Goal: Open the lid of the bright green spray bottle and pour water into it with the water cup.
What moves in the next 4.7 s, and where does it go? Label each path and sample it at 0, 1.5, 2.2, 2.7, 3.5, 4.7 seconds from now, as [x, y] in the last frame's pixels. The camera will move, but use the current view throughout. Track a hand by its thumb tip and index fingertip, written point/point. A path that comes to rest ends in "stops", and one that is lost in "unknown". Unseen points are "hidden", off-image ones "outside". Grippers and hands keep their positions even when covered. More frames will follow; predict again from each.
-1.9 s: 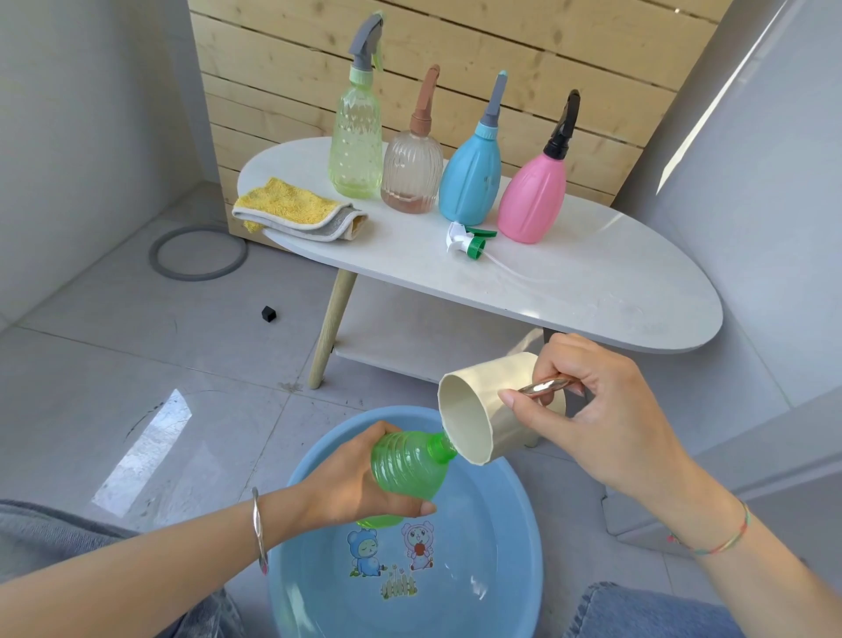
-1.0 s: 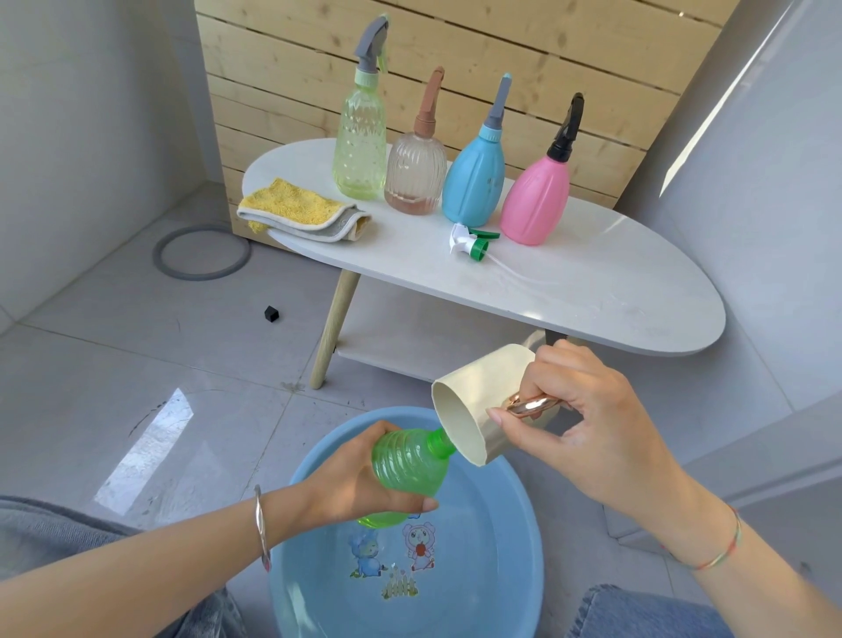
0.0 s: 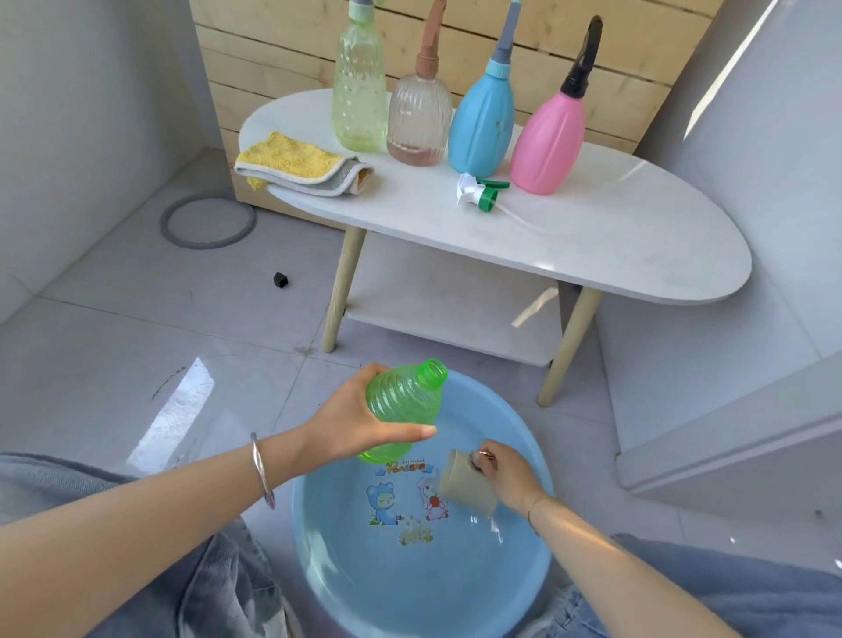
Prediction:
bright green ribbed spray bottle: [401, 409] [395, 355] [419, 388] [419, 400] [418, 404] [419, 410]
cream mug with metal ring handle: [468, 483] [511, 349] [530, 340] [528, 350] stops
left hand: [431, 431]/[403, 384] [425, 371]/[400, 328] [453, 421]/[428, 361] [449, 431]/[424, 373] [448, 436]/[424, 377] [447, 444]/[424, 385]
right hand: [479, 459]/[480, 470] [566, 320]/[610, 350] [592, 296]/[633, 320] [565, 308]/[610, 336] [558, 310]/[604, 337] [547, 308]/[604, 330]

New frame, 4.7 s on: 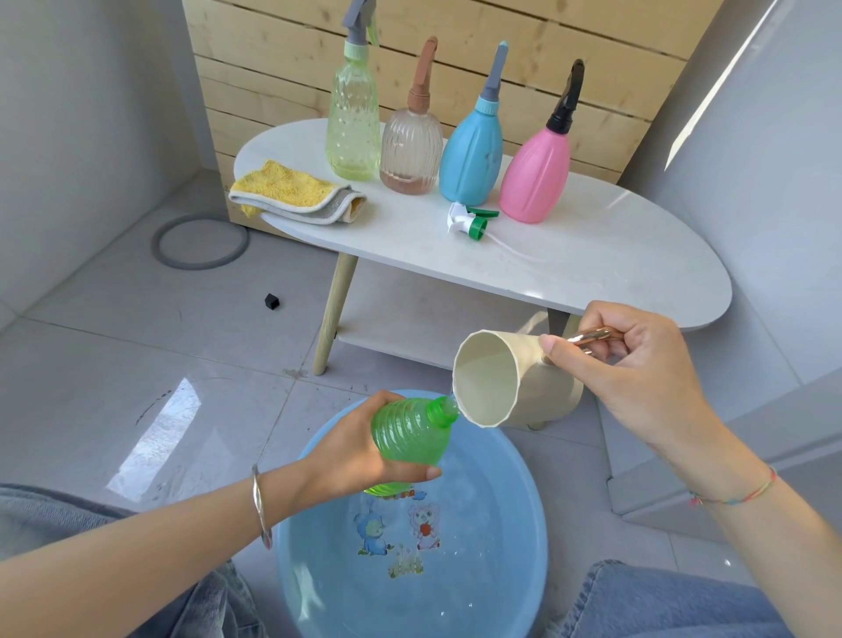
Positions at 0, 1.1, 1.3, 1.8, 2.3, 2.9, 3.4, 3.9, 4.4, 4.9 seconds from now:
bright green ribbed spray bottle: [409, 439] [409, 445] [409, 445] [408, 446] [408, 446] [396, 437] [388, 434] [389, 430] [391, 410] [404, 430]
cream mug with metal ring handle: [514, 379] [507, 376] [503, 376] [495, 370] [487, 373] [472, 468] [450, 538] [440, 533] [490, 389] [519, 365]
left hand: [437, 474]/[414, 413] [432, 477]/[413, 419] [433, 478]/[414, 418] [438, 482]/[415, 420] [439, 481]/[416, 418] [428, 466]/[405, 407] [421, 461]/[396, 403] [421, 456]/[397, 400] [435, 437]/[402, 379] [437, 464]/[413, 401]
right hand: [535, 341]/[591, 363] [526, 356]/[578, 372] [521, 360]/[575, 376] [510, 367]/[560, 383] [499, 374]/[549, 392] [478, 434]/[504, 455] [454, 513]/[481, 521] [456, 514]/[480, 520] [534, 361]/[551, 382] [586, 324]/[627, 354]

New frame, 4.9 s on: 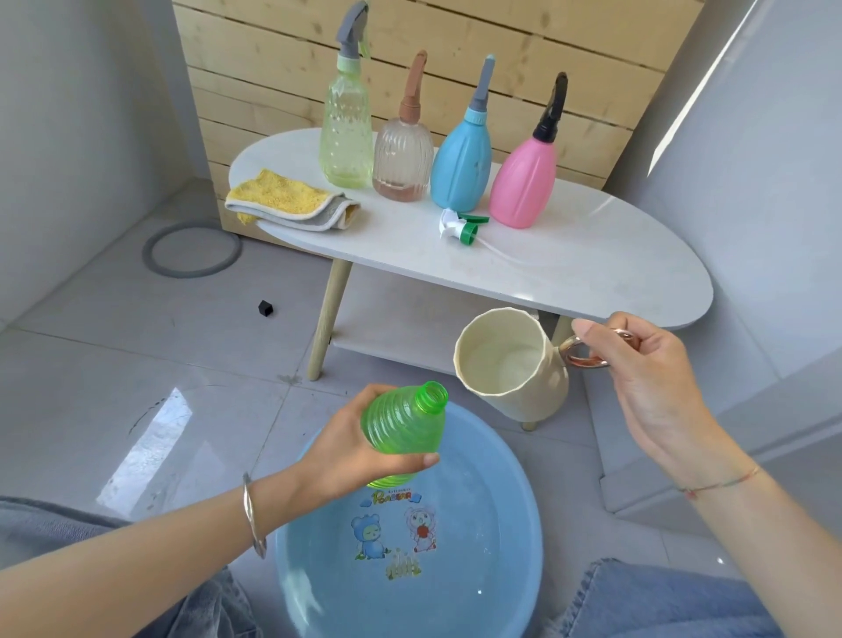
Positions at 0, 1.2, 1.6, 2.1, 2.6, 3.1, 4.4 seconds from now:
cream mug with metal ring handle: [512, 364] [497, 379] [498, 377] [497, 378] [495, 375] [488, 373] [478, 369]
left hand: [434, 462]/[410, 402] [438, 472]/[411, 408] [436, 473]/[410, 413] [436, 475]/[410, 412] [436, 476]/[411, 414] [437, 481]/[410, 417] [431, 476]/[405, 416]
right hand: [574, 324]/[613, 351] [527, 338]/[570, 368] [529, 337]/[572, 367] [524, 340]/[576, 372] [520, 347]/[567, 372] [508, 355]/[557, 378] [505, 348]/[552, 380]

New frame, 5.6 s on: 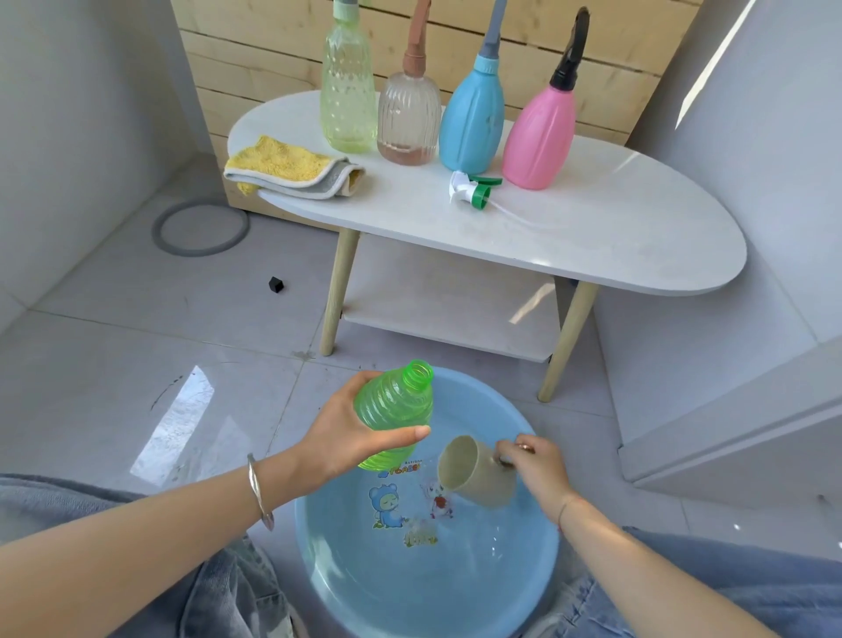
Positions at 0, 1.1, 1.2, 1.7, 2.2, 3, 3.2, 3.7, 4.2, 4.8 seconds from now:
bright green ribbed spray bottle: [392, 413] [422, 421] [423, 420] [422, 422] [421, 422] [403, 382] [400, 367] [413, 316] [466, 195] [488, 178]
cream mug with metal ring handle: [476, 471] [513, 342] [513, 344] [511, 347] [515, 340] [541, 335] [558, 318] [574, 301] [672, 186] [643, 217]
left hand: [423, 433]/[400, 385] [455, 456]/[434, 388] [457, 456]/[435, 388] [458, 457]/[434, 388] [458, 455]/[435, 387] [441, 409]/[412, 354] [433, 387]/[410, 341] [452, 329]/[422, 289] [519, 206]/[472, 171] [536, 177]/[483, 156]
right hand: [499, 452]/[521, 459] [572, 305]/[604, 342] [569, 308]/[602, 346] [556, 316]/[604, 353] [553, 315]/[611, 350] [556, 339]/[603, 368] [576, 327]/[622, 358] [618, 288]/[658, 325] [785, 171]/[778, 208] [716, 216]/[704, 225]

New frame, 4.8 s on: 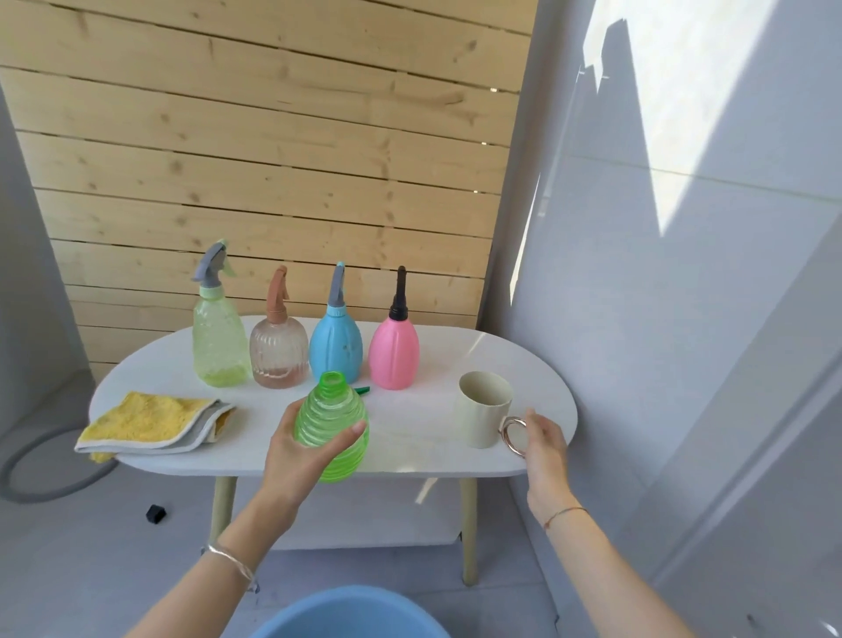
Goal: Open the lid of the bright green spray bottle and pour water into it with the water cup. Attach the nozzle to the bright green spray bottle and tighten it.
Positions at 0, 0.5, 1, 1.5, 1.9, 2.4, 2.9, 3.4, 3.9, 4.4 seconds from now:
bright green ribbed spray bottle: [331, 426] [303, 410] [303, 419] [316, 419] [317, 419] [325, 414] [333, 410] [332, 409] [322, 410] [325, 410]
white and green spray nozzle: [360, 391] [360, 391] [352, 374] [376, 241] [359, 271] [342, 347] [352, 348] [351, 347] [359, 348] [360, 351]
left hand: [363, 430]/[331, 398] [341, 407]/[305, 385] [331, 424]/[305, 396] [346, 423]/[315, 394] [348, 423]/[314, 395] [353, 427]/[321, 394] [363, 423]/[329, 392] [364, 426]/[329, 393] [343, 338]/[350, 328] [342, 339]/[350, 329]
right hand: [528, 408]/[525, 414] [363, 402]/[369, 385] [349, 378]/[349, 376] [365, 257]/[366, 247] [340, 290]/[345, 278] [321, 373]/[327, 353] [325, 375]/[335, 352] [318, 369]/[324, 351] stops

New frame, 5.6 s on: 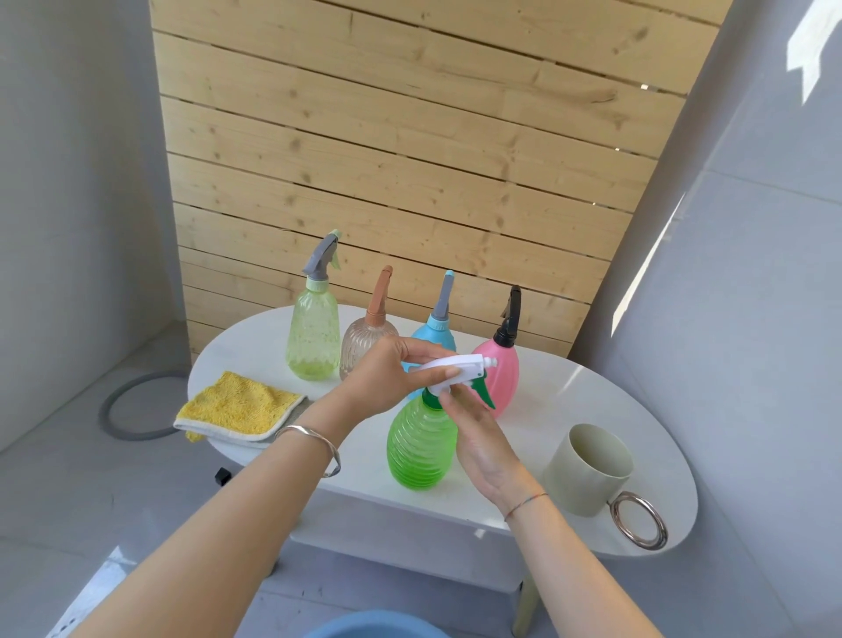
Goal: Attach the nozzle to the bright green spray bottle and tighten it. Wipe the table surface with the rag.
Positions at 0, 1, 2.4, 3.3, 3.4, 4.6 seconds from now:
bright green ribbed spray bottle: [421, 443] [420, 442] [491, 372] [568, 389] [563, 390] [558, 390]
white and green spray nozzle: [458, 374] [446, 376] [524, 269] [589, 330] [584, 331] [575, 331]
left hand: [452, 371]/[463, 356] [425, 466]/[419, 408] [452, 351]/[480, 369] [509, 366]/[496, 336] [503, 366]/[495, 336] [565, 424]/[531, 371]
right hand: [429, 390]/[422, 374] [429, 394]/[421, 375] [504, 304]/[493, 288] [563, 358]/[564, 343] [559, 359]/[559, 344] [605, 403]/[595, 408]

